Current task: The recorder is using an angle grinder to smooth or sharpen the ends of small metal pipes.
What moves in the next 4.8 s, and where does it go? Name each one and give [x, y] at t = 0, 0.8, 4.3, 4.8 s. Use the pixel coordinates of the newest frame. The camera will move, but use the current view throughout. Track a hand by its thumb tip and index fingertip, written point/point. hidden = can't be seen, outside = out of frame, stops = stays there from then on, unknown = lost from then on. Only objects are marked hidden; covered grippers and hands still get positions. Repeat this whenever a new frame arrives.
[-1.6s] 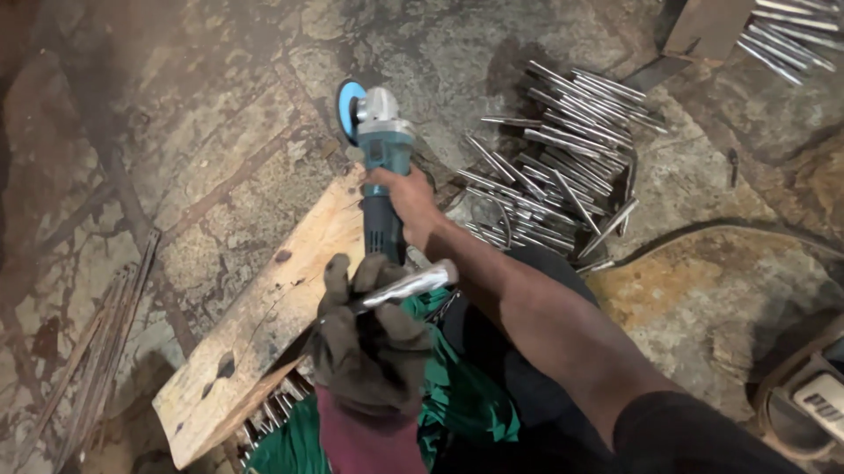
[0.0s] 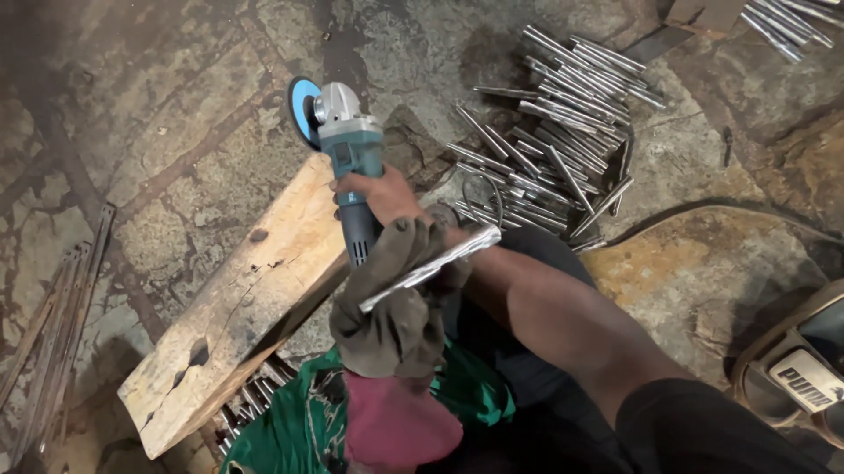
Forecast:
right hand: [338, 185]/[341, 174] [325, 201]/[332, 182] unknown

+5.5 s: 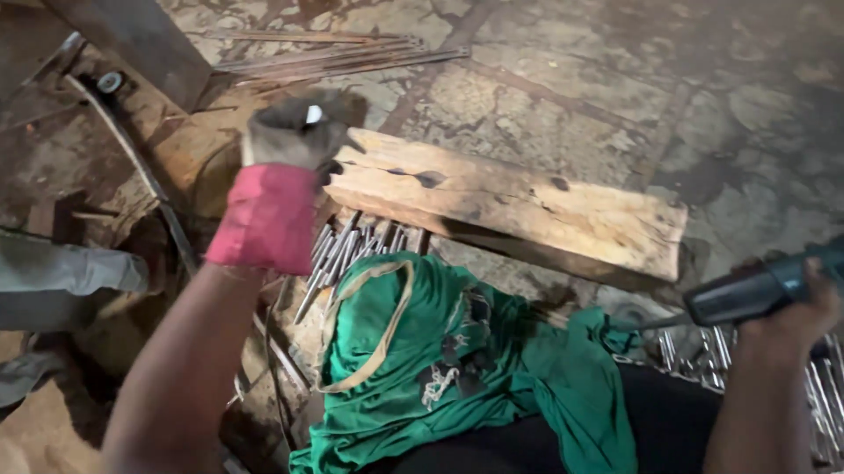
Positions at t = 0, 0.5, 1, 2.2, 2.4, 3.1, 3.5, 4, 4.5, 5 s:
teal angle grinder with blue disc: [789, 279] outside [804, 319] [679, 282] [669, 285] [658, 290] [660, 292] [650, 290] [646, 292] [632, 290]
dull gray metal pipe: [313, 118] [526, 212] [526, 265] [550, 288] [551, 278] [550, 256] [551, 260] [549, 248] [547, 245] [546, 240]
left hand: [332, 104]/[326, 119] [536, 216]/[527, 204] [529, 289]/[521, 291] [506, 312]/[502, 323] [506, 312]/[498, 319] [523, 265]/[520, 263] [530, 261]/[524, 267] [522, 262]/[521, 258] [522, 258]/[521, 255] [523, 261]/[533, 245]
right hand: [809, 273]/[803, 261] [835, 321]/[828, 306] [774, 321]/[780, 303] [659, 300]/[691, 279] [655, 307]/[685, 289] [644, 311]/[678, 288] [645, 316]/[684, 295] [642, 315]/[671, 291] [636, 320]/[667, 297] [620, 318]/[655, 292]

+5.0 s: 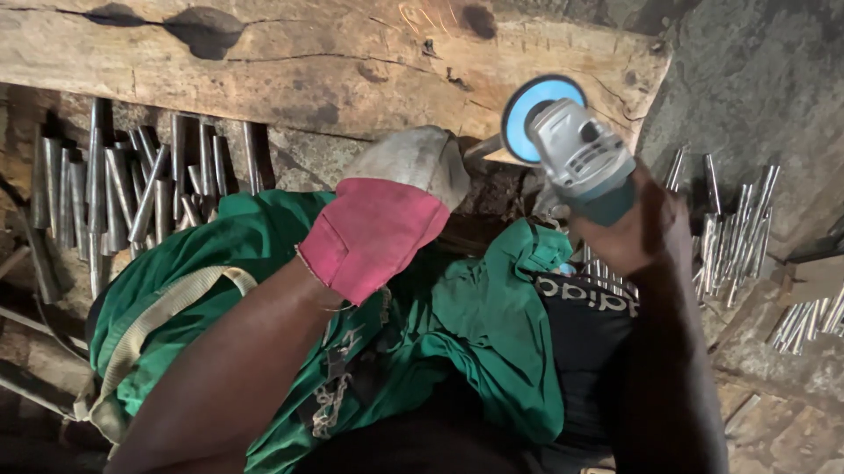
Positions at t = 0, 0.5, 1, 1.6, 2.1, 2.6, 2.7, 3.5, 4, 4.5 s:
teal angle grinder with blue disc: [584, 165] [566, 176] [565, 171] [605, 154] [598, 151] [574, 161] [585, 151] [595, 154] [600, 149] [561, 159]
left hand: [441, 200]/[454, 163] [439, 200]/[443, 180] [432, 212]/[435, 197] [420, 167]/[418, 162] [440, 162]/[435, 159] [459, 156]/[445, 165] [458, 149]/[445, 161] [460, 158]/[439, 161] [421, 195]/[446, 140] [435, 192]/[455, 132]
right hand: [568, 214]/[613, 160] [562, 224]/[595, 171] [558, 220]/[598, 163] [590, 206]/[634, 162] [580, 205]/[620, 159] [562, 212]/[598, 166] [568, 206]/[608, 156] [576, 207]/[613, 160] [583, 205]/[615, 158] [559, 214]/[595, 163]

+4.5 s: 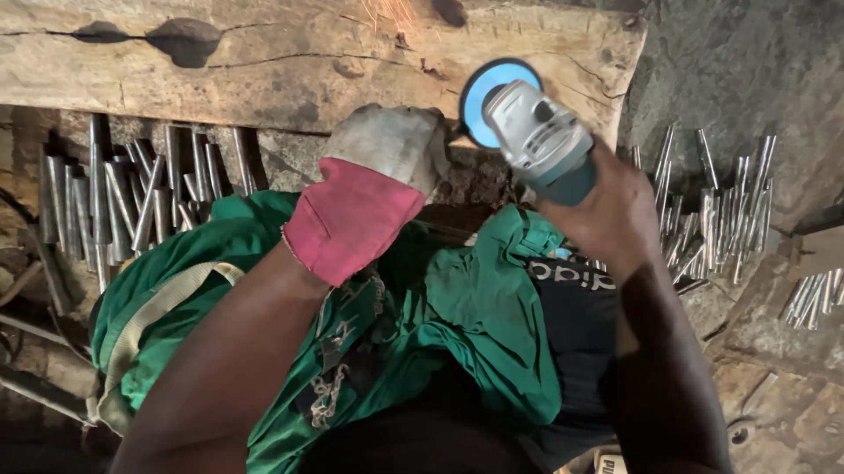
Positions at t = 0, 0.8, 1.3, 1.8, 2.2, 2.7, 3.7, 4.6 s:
teal angle grinder with blue disc: [543, 145] [562, 136] [572, 126] [558, 133] [587, 127] [532, 152] [569, 139] [585, 125]
dull gray metal pipe: [454, 132] [459, 132] [455, 126] [453, 127] [458, 131] [449, 136] [474, 133] [456, 127]
left hand: [412, 185]/[424, 124] [421, 168]/[427, 127] [420, 129]/[418, 131] [421, 130]/[421, 132] [424, 123]/[423, 133] [429, 147]/[424, 143] [424, 173]/[447, 126] [416, 142]/[412, 152]
right hand: [544, 200]/[578, 146] [555, 194]/[586, 153] [563, 188]/[598, 134] [552, 188]/[589, 137] [575, 185]/[614, 133] [542, 207]/[570, 157] [564, 195]/[596, 149] [570, 184]/[612, 139]

